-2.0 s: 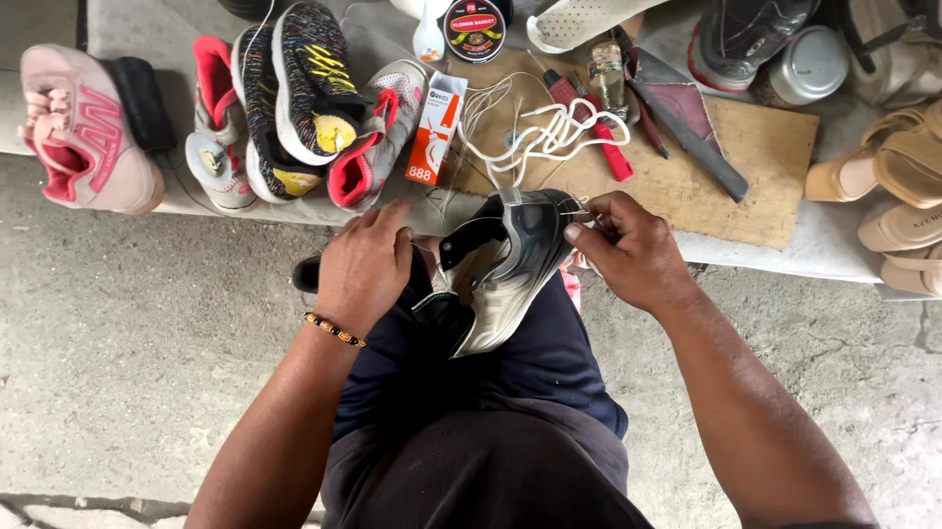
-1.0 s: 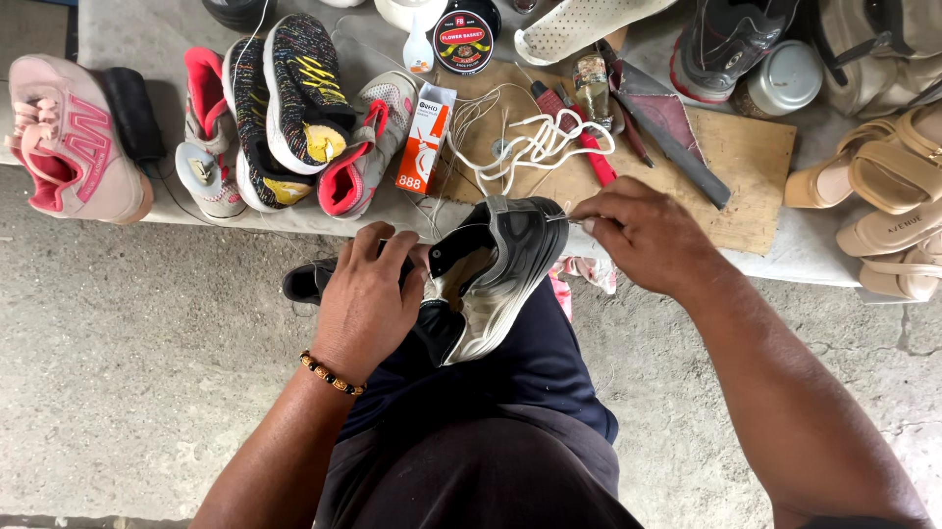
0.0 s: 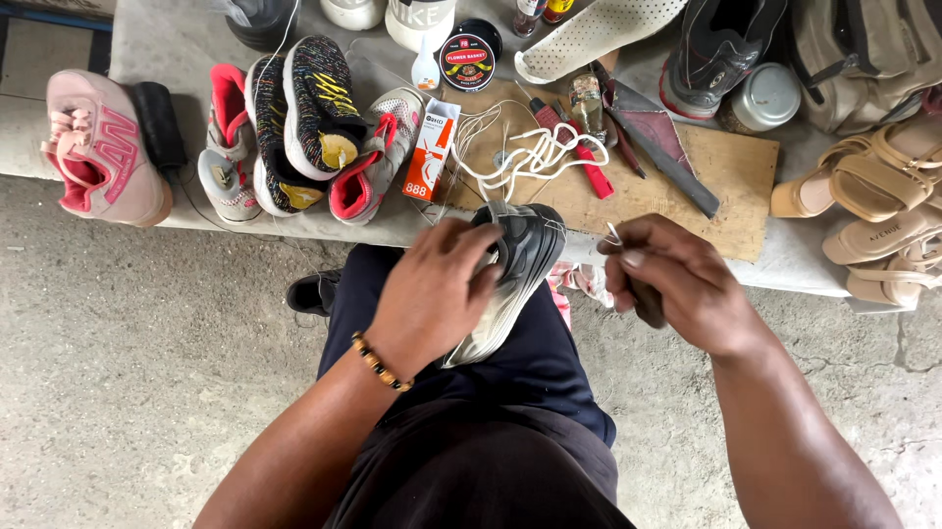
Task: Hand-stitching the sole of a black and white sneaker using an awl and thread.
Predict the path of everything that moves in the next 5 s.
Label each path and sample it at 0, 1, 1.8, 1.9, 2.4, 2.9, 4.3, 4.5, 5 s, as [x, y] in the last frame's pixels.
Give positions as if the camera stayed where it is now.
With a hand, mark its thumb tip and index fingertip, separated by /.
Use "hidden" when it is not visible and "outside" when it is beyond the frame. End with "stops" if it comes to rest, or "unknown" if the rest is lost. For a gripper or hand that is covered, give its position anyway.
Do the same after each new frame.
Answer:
black and white sneaker: [503, 282] [489, 285] [489, 285] [489, 285] [489, 285] [502, 282] [494, 282] [490, 283] [484, 285]
stitching awl: [636, 282] [608, 345] [622, 345] [584, 331] [578, 291] [573, 258] [576, 241] stops
white stitching thread: [596, 235] [608, 366] [541, 339] [564, 340] [544, 357] [530, 316] [524, 317] [459, 295] [430, 229]
left hand: [498, 270]/[506, 232] outside/[640, 528] [597, 410]/[566, 427] [614, 494]/[604, 488] [505, 405]/[490, 385] [509, 229]/[502, 209] [460, 278]/[435, 279] [431, 300]/[418, 309] [338, 226]/[329, 195]
right hand: [630, 255]/[601, 250] [594, 304]/[568, 290] [610, 303]/[593, 288] [577, 291]/[566, 258] [630, 329]/[624, 282] [558, 261]/[558, 249] [534, 253]/[572, 243] stops

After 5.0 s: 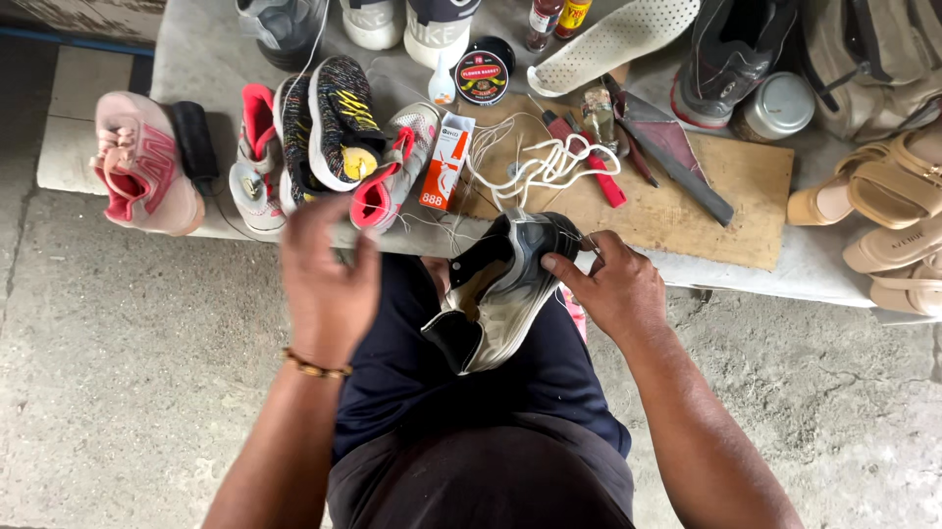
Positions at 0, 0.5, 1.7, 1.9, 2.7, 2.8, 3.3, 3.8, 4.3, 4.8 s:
black and white sneaker: [500, 291] [508, 290] [509, 287] [503, 289] [515, 292] [515, 291] [515, 291] [520, 292] [517, 294] [514, 287]
stitching awl: [589, 245] [595, 245] [588, 245] [590, 250] [604, 286] [604, 278] [602, 277] [594, 253] [574, 239] [576, 244]
white stitching thread: [449, 235] [494, 244] [469, 256] [467, 252] [562, 243] [562, 243] [562, 243] [562, 243] [562, 243] [489, 221]
left hand: [362, 232]/[354, 203] [479, 255]/[467, 248] [416, 259]/[403, 296] [421, 267]/[408, 255] [541, 260]/[535, 248] [549, 263]/[546, 245] [544, 259]/[544, 241] [540, 254]/[539, 244] [548, 257]/[543, 254] [497, 250]/[493, 231]
right hand: [548, 258]/[586, 250] [550, 259]/[590, 245] [547, 246]/[592, 258] [568, 251]/[585, 244] [592, 289]/[590, 253] [598, 283]/[588, 251] [600, 283]/[583, 252] [611, 264]/[587, 253] [601, 246]/[578, 241] [594, 244]/[578, 240]

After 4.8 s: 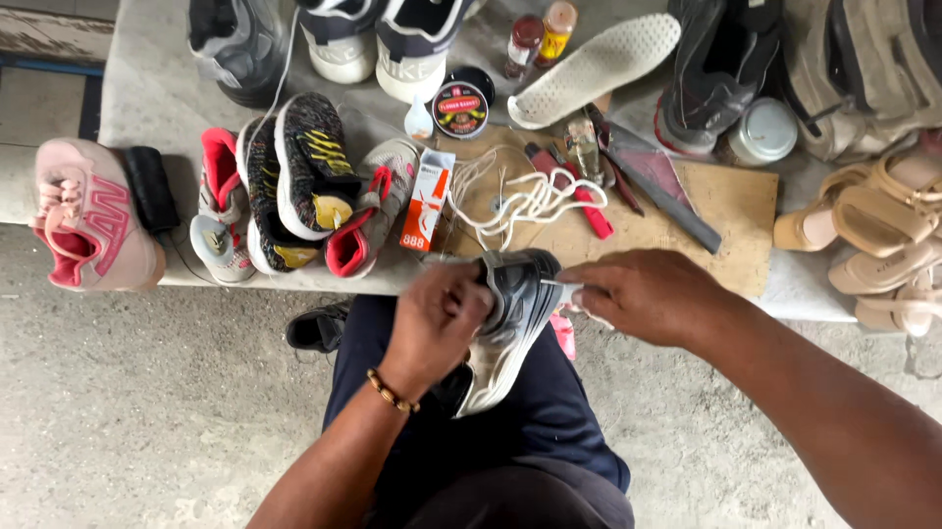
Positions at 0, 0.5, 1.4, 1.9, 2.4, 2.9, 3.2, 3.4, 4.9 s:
stitching awl: [564, 285] [577, 282] [564, 286] [569, 284] [574, 282] [579, 281] [585, 297] [590, 298] [596, 301]
white stitching thread: [471, 263] [453, 286] [538, 275] [558, 276] [562, 285] [551, 272] stops
left hand: [481, 295]/[476, 273] [420, 297]/[423, 288] [493, 301]/[509, 296] [502, 294]/[511, 276] [490, 299]/[495, 293] [413, 294]/[410, 275] [446, 311]/[447, 287] [462, 309]/[463, 283] [512, 319]/[487, 294]
right hand: [583, 287]/[565, 278] [589, 293]/[573, 276] [556, 289]/[574, 291] [530, 308]/[565, 303] [517, 305]/[561, 302] [583, 289]/[574, 274] [580, 296]/[564, 280] stops

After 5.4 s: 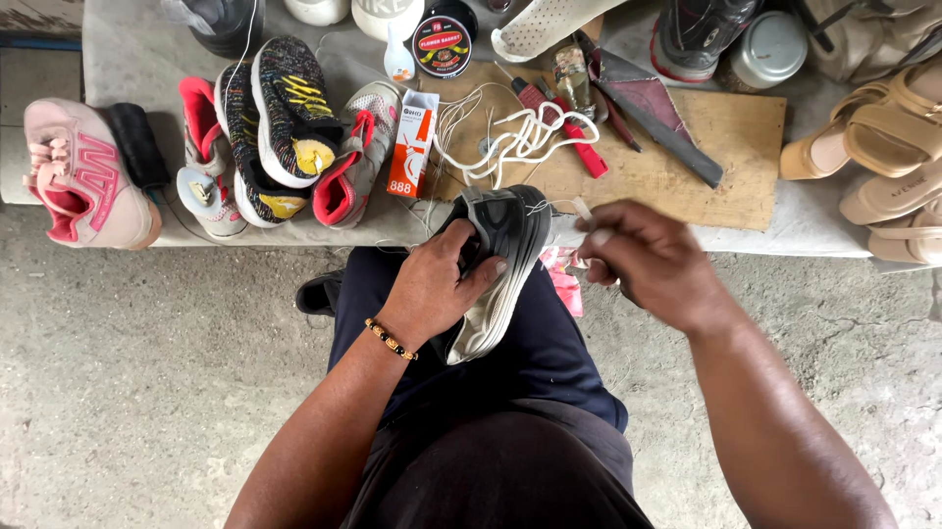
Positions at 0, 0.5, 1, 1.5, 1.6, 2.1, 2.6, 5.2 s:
black and white sneaker: [493, 273] [491, 274] [492, 272] [491, 271] [493, 272] [490, 271] [492, 272] [488, 303]
stitching awl: [601, 259] [578, 241] [568, 222] [570, 225] [570, 225] [559, 213] [567, 223] outside
white stitching thread: [552, 207] [538, 209] [540, 211] [541, 213] [543, 214] [540, 207] [543, 213] [640, 200]
left hand: [498, 259]/[478, 239] [501, 263]/[478, 241] [499, 262]/[475, 236] [501, 262]/[476, 230] [502, 263]/[477, 230] [501, 263]/[474, 232] [503, 264]/[478, 231] [490, 257]/[463, 272]
right hand: [597, 238]/[581, 231] [583, 241]/[566, 227] [576, 226]/[564, 216] [580, 230]/[568, 219] [580, 234]/[568, 223] [574, 216]/[560, 210] [580, 230]/[568, 221] outside/[932, 344]

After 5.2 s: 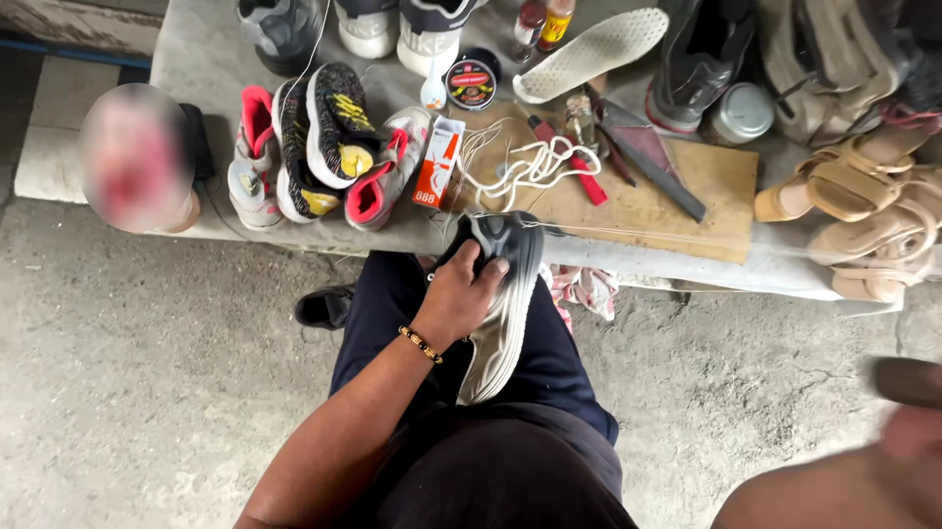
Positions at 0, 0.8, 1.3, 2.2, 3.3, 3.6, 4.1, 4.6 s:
black and white sneaker: [496, 304] [484, 301] [490, 297] [483, 298] [500, 302] [481, 305] [481, 336] [488, 349]
stitching awl: [905, 381] [551, 260] [556, 241] [551, 235] [577, 300] [572, 334] [530, 356] [577, 376]
white stitching thread: [633, 232] [569, 238] [578, 222] [555, 221] [570, 231] [553, 270] [524, 335] [542, 353]
left hand: [501, 262]/[476, 275] [458, 251]/[432, 272] [490, 266]/[472, 248] [465, 253]/[450, 264] [509, 264]/[484, 225] [450, 277]/[451, 246] [469, 285]/[478, 263] [463, 319]/[465, 277]
right hand: [921, 374]/[888, 369] [537, 260]/[539, 252] [547, 237]/[542, 213] [506, 244]/[555, 243] [575, 319]/[575, 285] [558, 342]/[560, 318] [505, 373]/[514, 365] [570, 391]/[561, 360]

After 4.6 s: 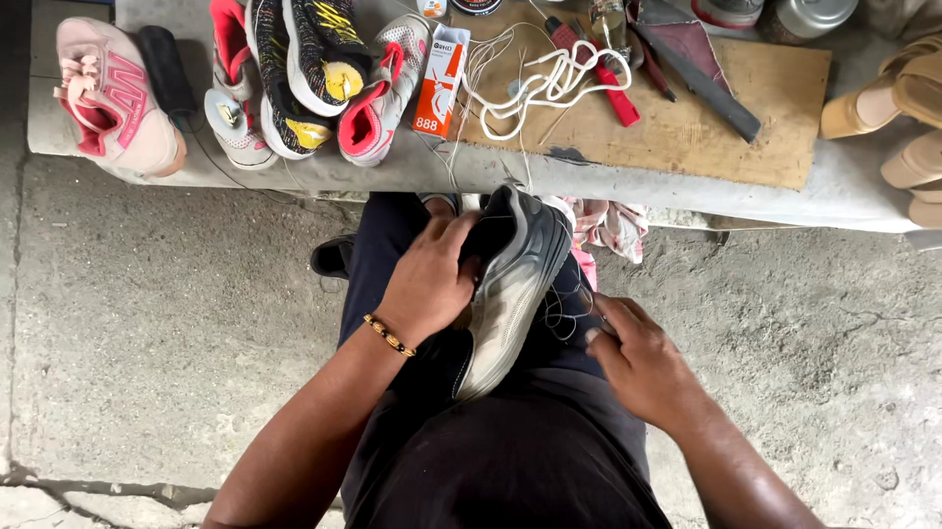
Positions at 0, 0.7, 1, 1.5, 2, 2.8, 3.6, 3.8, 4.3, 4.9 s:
black and white sneaker: [503, 291] [511, 318] [521, 289] [491, 290] [497, 311] [500, 304] stops
stitching awl: [602, 319] [632, 327] [626, 312] [623, 316] [616, 325] [607, 290] [600, 273] [599, 271] [592, 265] [569, 242]
left hand: [476, 260]/[477, 213] [556, 298]/[534, 290] [533, 274]/[521, 270] [493, 271]/[491, 262] [535, 289]/[525, 265] [530, 264]/[530, 252] [524, 264]/[529, 243] [525, 261]/[528, 242] [525, 264]/[530, 242] [516, 265]/[524, 249]
right hand: [594, 334]/[585, 302] [635, 360]/[626, 321] [639, 343]/[626, 304] [624, 335]/[612, 287] [609, 327]/[594, 279] [599, 290]/[584, 251] [595, 276]/[575, 245] [596, 276]/[577, 244] [599, 273]/[576, 245] [607, 251]/[574, 248]

